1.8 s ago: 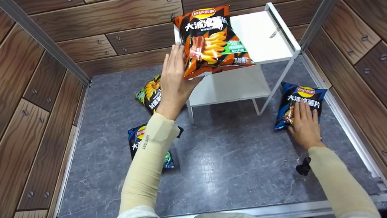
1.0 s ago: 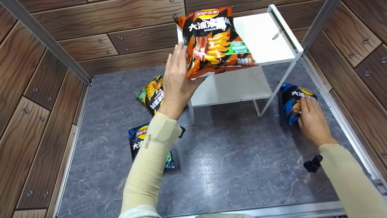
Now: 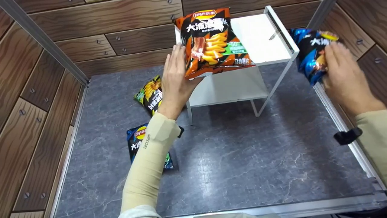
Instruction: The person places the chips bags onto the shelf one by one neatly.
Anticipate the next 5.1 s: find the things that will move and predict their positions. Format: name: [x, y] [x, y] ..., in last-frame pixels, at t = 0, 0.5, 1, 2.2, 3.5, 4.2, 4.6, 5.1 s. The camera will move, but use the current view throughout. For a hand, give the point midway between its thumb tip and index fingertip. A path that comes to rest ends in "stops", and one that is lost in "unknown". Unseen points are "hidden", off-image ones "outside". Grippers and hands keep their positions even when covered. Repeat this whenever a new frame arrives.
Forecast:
blue and black chips bag: [317, 54] [321, 24] [301, 18] [256, 29] [261, 34] stops
left hand: [201, 65] [201, 65] [202, 65] [202, 65] [201, 66] [187, 76] [171, 97] [169, 126]
right hand: [328, 64] [336, 34] [322, 16] [269, 37] [280, 55] stops

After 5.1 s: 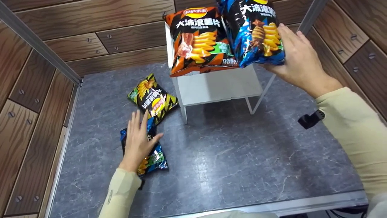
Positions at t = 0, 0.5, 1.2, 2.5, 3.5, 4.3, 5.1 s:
blue and black chips bag: [144, 148] [143, 147] [143, 147] [140, 143] [161, 139] [184, 131] [211, 122]
left hand: [162, 126] [165, 151] [165, 156] [147, 154] [159, 151] [178, 142] [199, 132]

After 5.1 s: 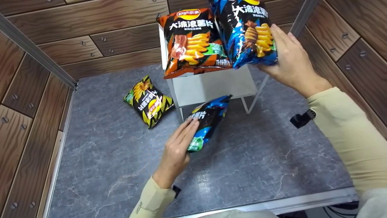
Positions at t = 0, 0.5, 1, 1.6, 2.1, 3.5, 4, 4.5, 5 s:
blue and black chips bag: [206, 124] [219, 107] [216, 98] [221, 92] [231, 85] [236, 81] stops
left hand: [195, 133] [205, 119] [223, 104] [238, 100] [249, 92] [252, 91] [238, 104] [220, 125] [195, 130]

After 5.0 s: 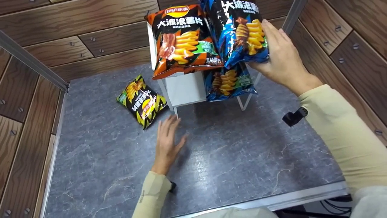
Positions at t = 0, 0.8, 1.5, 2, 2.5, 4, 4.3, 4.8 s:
yellow and black chips bag: [142, 101] [142, 100] [142, 100] [140, 102] [139, 113] [142, 118] stops
left hand: [189, 129] [158, 116] [154, 115] [157, 114] [162, 115] [156, 123] [162, 123] [165, 129]

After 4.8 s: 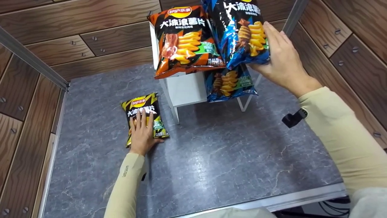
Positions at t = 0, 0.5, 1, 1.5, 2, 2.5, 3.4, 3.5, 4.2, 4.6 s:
yellow and black chips bag: [144, 119] [142, 118] [142, 117] [144, 117] [149, 127] [151, 135] [175, 131] [180, 129] [199, 106] [198, 96]
left hand: [165, 129] [156, 123] [151, 125] [147, 128] [146, 137] [145, 145] [166, 136] [169, 134] [185, 114] [192, 101]

